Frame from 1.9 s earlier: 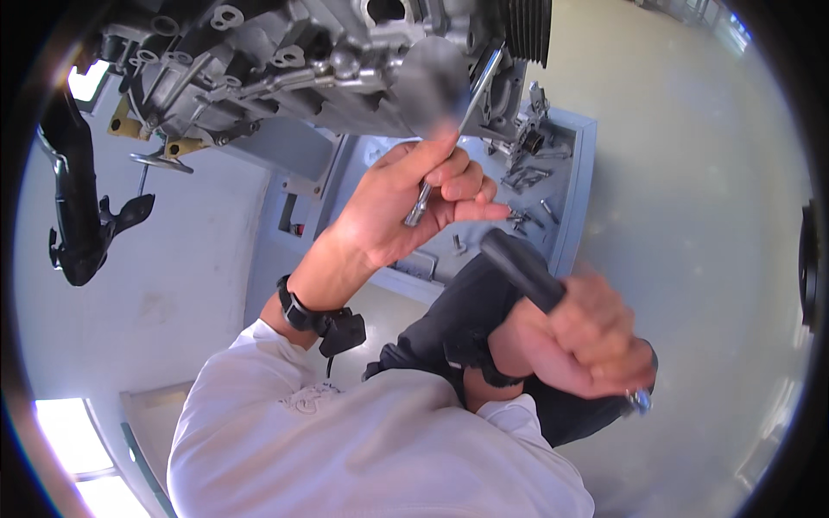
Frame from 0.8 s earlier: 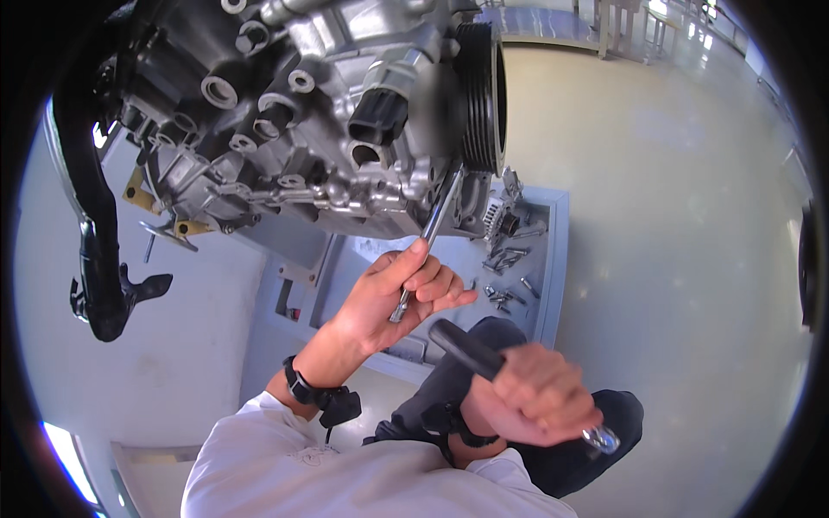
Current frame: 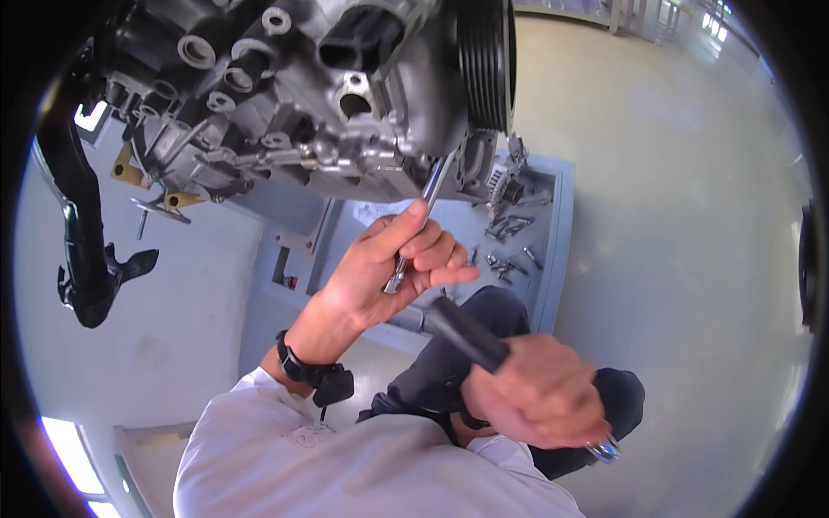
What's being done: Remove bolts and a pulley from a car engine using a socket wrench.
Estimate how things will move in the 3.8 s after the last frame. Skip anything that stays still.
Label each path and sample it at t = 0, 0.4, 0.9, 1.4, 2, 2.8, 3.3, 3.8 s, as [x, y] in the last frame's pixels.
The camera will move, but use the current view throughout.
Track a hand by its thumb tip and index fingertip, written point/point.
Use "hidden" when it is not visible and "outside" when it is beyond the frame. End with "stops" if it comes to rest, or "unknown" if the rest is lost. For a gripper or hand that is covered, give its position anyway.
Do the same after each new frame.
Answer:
ratchet wrench with black handle: [521, 373] [550, 413] [520, 295] [510, 316] [509, 319] [503, 335] [505, 334] [496, 339]
chrome extension bar: [420, 220] [428, 212] [440, 180] [435, 200] [437, 197] [436, 195] [439, 205] [441, 204]
left hand: [417, 178]/[406, 245] [425, 174]/[409, 245] [423, 171]/[410, 241] [426, 172]/[414, 241] [427, 165]/[415, 234] stops
right hand: [623, 435]/[552, 426] [624, 469]/[571, 449] [642, 352]/[569, 368] [630, 348]/[560, 357] [633, 366]/[560, 373] [626, 400]/[548, 394] [606, 363]/[543, 365] [600, 373]/[541, 371]

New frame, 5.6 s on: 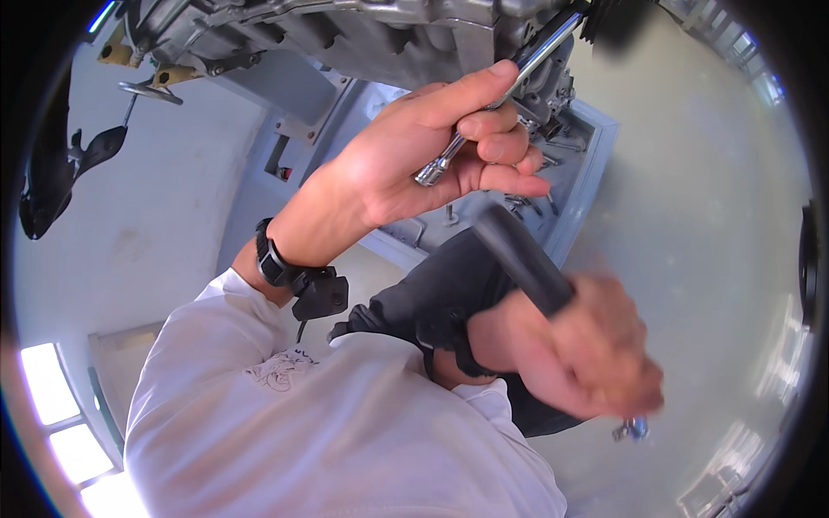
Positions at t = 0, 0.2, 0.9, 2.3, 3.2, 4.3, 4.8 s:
ratchet wrench with black handle: [563, 311] [544, 278] [561, 308] [559, 296] [635, 239] [759, 303] hidden
chrome extension bar: [500, 96] [510, 95] [485, 100] [494, 99] [472, 128] [753, 102] hidden
left hand: [495, 52]/[458, 131] [499, 50]/[463, 129] [478, 64]/[445, 145] [490, 51]/[455, 133] [473, 123]/[447, 186] [775, 149]/[784, 190] unknown
right hand: [653, 394]/[589, 376] [644, 371]/[579, 345] [641, 384]/[575, 362] [655, 396]/[586, 370] [666, 216]/[637, 234] [757, 232]/[779, 185] unknown

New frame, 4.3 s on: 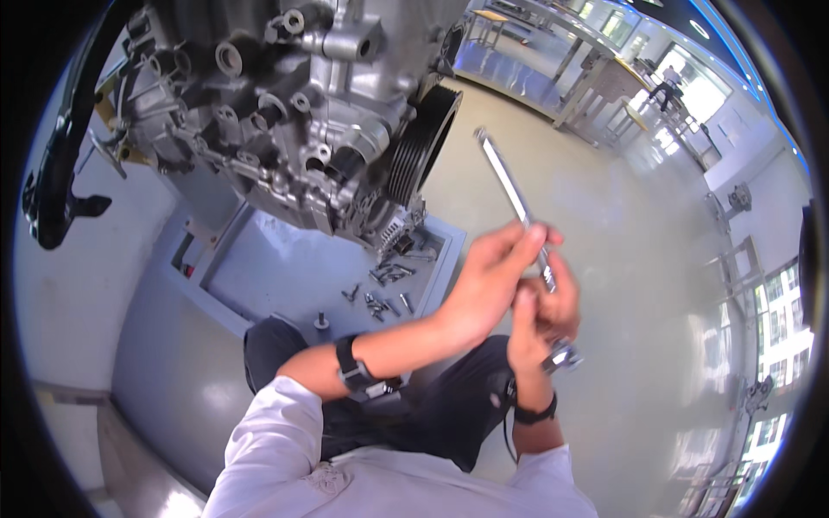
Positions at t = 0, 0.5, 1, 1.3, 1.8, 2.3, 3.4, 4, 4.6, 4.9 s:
ratchet wrench with black handle: [547, 332] [617, 136] [525, 20] [515, 19] [491, 27] [484, 38] [471, 96] [452, 149] [452, 139] [448, 140]
chrome extension bar: [517, 207] [536, 83] [459, 36] [453, 41] [447, 41] [433, 52] [442, 94] [427, 118] [418, 118] [410, 126]
left hand: [534, 232]/[553, 253] [552, 75]/[577, 97] [478, 194]/[480, 189] [486, 162]/[484, 139] [445, 193]/[447, 177] [437, 202]/[444, 184] [409, 209]/[364, 193] [434, 330]/[424, 315] [460, 201]/[447, 189] [429, 115]/[419, 112]
right hand: [529, 289]/[553, 251] [590, 91]/[578, 84] outside/[487, 11] outside/[469, 6] outside/[461, 27] [466, 1]/[451, 28] [456, 73]/[446, 87] [448, 105]/[447, 116] [439, 99]/[438, 109] [429, 106]/[427, 119]

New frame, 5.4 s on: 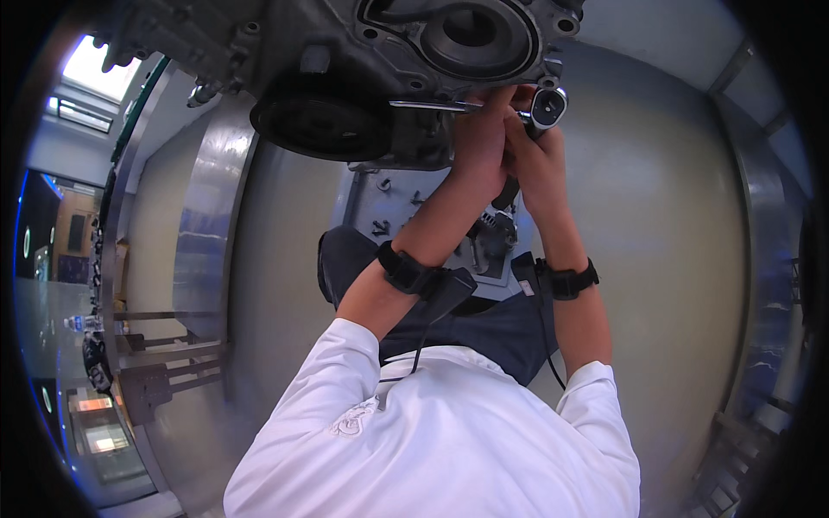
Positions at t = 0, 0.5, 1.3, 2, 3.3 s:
ratchet wrench with black handle: [525, 153] [591, 209] [569, 210] [535, 234] [561, 259]
left hand: [510, 80]/[527, 91] [509, 84]/[504, 114] [509, 81]/[542, 101] [506, 84]/[529, 109] [520, 72]/[542, 104]
right hand: [508, 111]/[502, 119] [577, 176]/[571, 188] [560, 297]/[563, 263] [505, 290]/[538, 276] [528, 329]/[556, 300]

